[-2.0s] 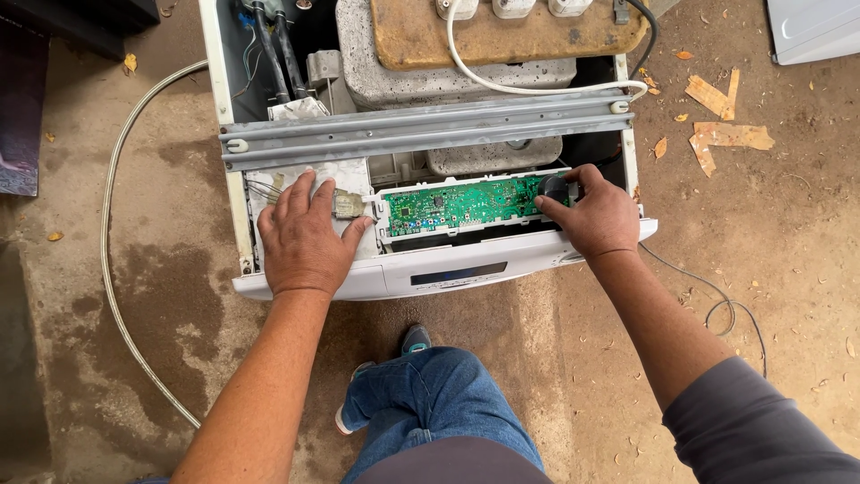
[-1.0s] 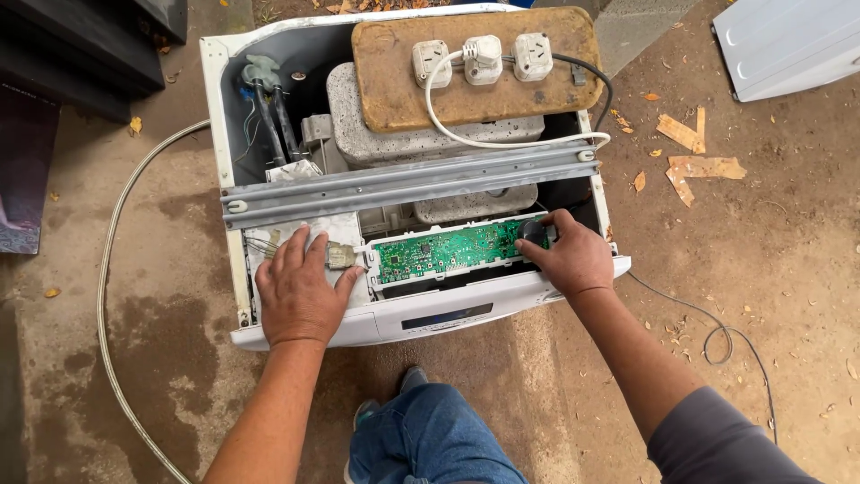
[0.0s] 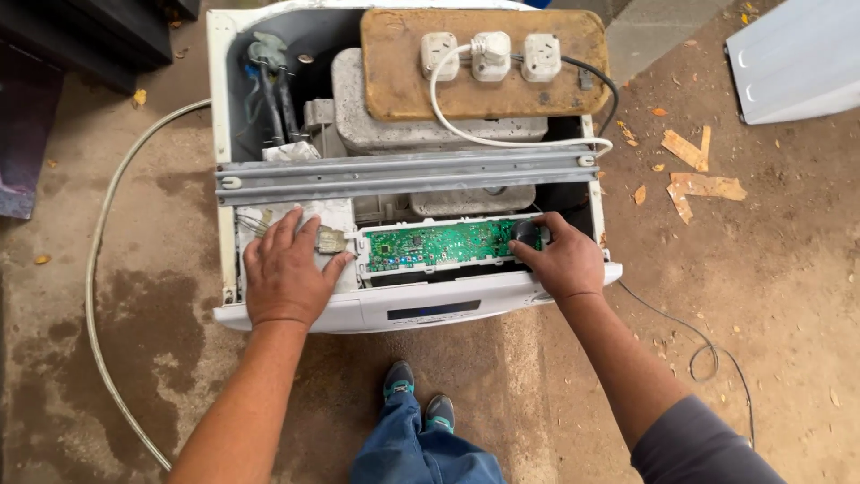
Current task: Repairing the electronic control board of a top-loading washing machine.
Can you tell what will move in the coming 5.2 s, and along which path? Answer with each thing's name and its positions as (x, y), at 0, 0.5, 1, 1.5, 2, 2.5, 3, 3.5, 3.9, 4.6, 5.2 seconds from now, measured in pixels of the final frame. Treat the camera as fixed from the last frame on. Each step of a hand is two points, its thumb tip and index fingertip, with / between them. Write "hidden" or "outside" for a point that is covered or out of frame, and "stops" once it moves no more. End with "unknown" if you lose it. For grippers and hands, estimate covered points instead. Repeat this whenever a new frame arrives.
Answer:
left hand: (346, 257)/(314, 220) (348, 256)/(315, 223) (349, 255)/(316, 222) (349, 257)/(317, 223) (349, 256)/(316, 224) (348, 255)/(316, 224) (347, 255)/(315, 223) (347, 255)/(315, 223) (347, 255)/(315, 223) (358, 259)/(333, 227) (453, 317)/(443, 259)

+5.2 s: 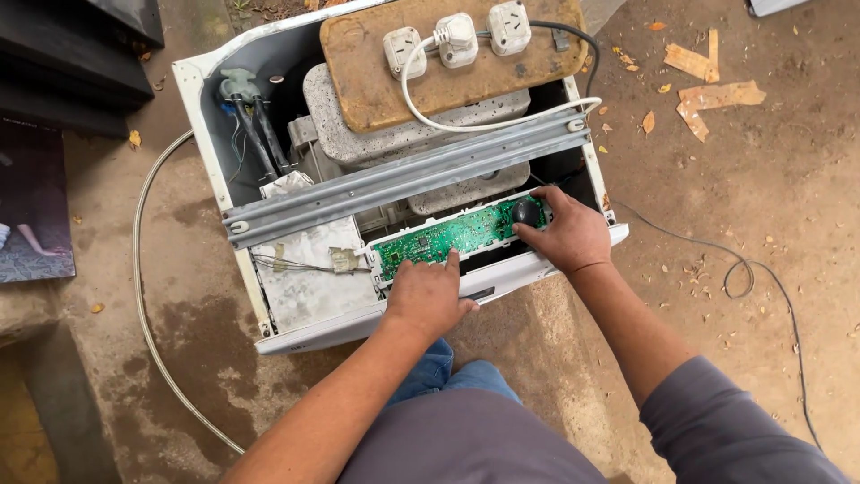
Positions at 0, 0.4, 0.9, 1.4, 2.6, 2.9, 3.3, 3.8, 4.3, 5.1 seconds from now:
left hand: (470, 308)/(450, 254) (471, 305)/(449, 254) (419, 287)/(395, 250) (370, 282)/(352, 249) stops

